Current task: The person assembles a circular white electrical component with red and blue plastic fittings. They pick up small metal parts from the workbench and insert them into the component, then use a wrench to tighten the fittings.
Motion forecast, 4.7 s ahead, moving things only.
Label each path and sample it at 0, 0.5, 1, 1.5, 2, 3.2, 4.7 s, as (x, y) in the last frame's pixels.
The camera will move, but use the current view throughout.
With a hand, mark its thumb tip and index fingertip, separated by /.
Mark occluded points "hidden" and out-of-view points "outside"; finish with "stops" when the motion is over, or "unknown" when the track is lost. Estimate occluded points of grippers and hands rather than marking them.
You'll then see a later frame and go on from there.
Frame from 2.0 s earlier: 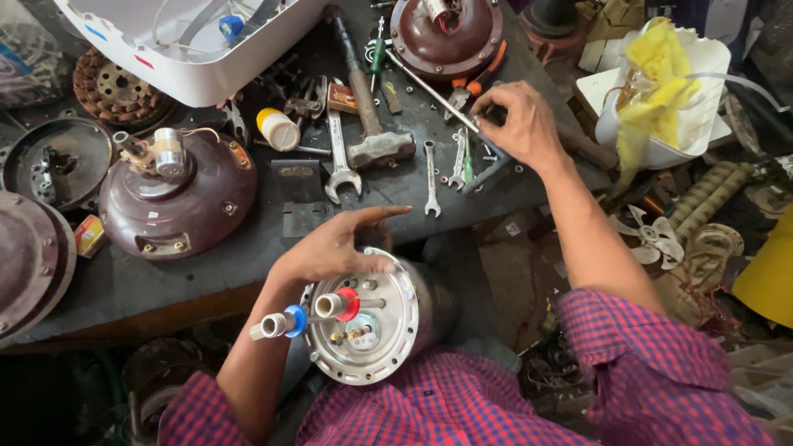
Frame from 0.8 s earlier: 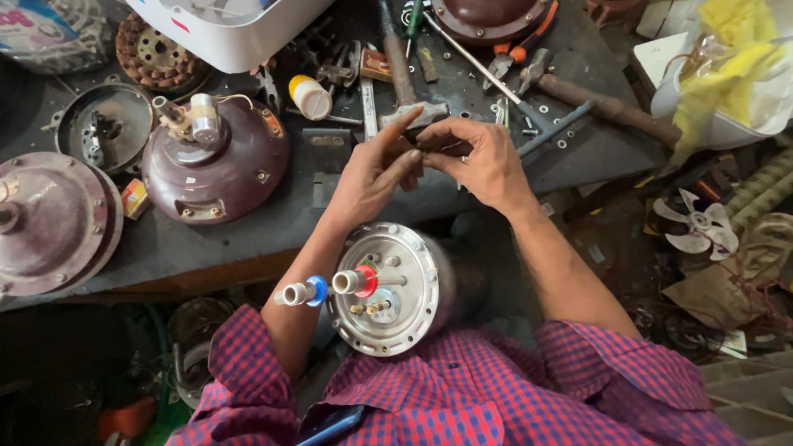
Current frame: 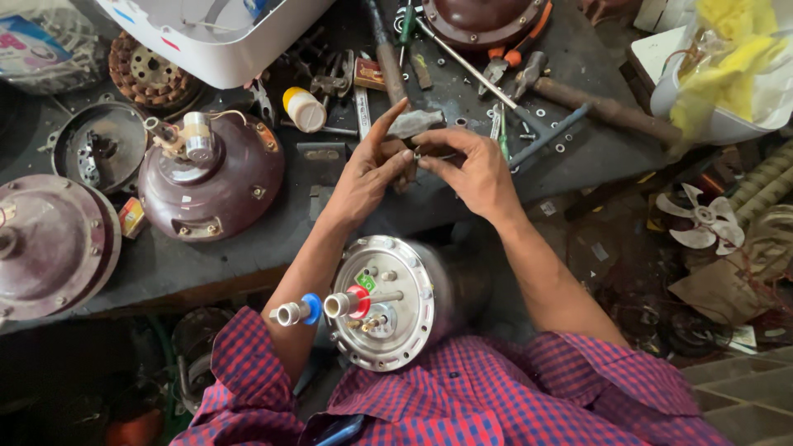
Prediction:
round metal heater tank with red and blue fittings: (385, 302) (385, 302) (385, 302) (385, 302) (385, 302) (388, 301) (429, 299)
small metal bolt: (416, 155) (423, 147) (425, 159) (418, 158) (462, 113) (448, 183) (366, 338)
left hand: (411, 154)/(404, 100) (414, 154)/(413, 104) (417, 155)/(416, 108) (414, 158)/(406, 108) (418, 164)/(416, 119) (313, 300)/(336, 230) (316, 298)/(340, 235)
right hand: (422, 163)/(418, 142) (439, 159)/(435, 144) (431, 166)/(429, 149) (418, 168)/(416, 144) (464, 119)/(467, 102) (449, 190)/(452, 180) (387, 347)/(371, 334)

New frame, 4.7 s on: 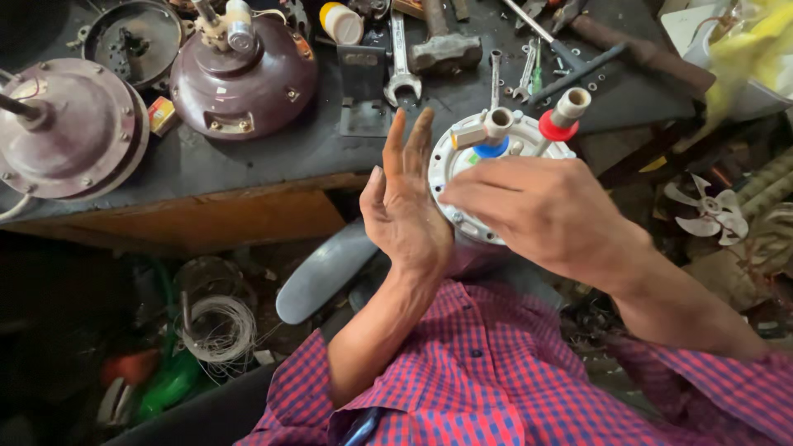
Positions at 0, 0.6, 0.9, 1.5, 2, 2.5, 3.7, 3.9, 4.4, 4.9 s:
round metal heater tank with red and blue fittings: (498, 177) (487, 166) (481, 162) (480, 162) (483, 164) (482, 163) (484, 160) stops
left hand: (378, 170)/(403, 111) (347, 204)/(389, 143) (339, 206)/(387, 155) (336, 208)/(386, 157) (331, 210)/(386, 159) (330, 211)/(385, 158) (330, 208)/(385, 151) stops
right hand: (465, 206)/(449, 190) (440, 176)/(422, 156) (434, 177)/(429, 169) (447, 171)/(446, 163) (450, 185)/(447, 163) (444, 188)/(461, 170) (449, 173)/(452, 146) (435, 169)/(455, 155) (443, 172)/(453, 149) (436, 177)/(458, 159)

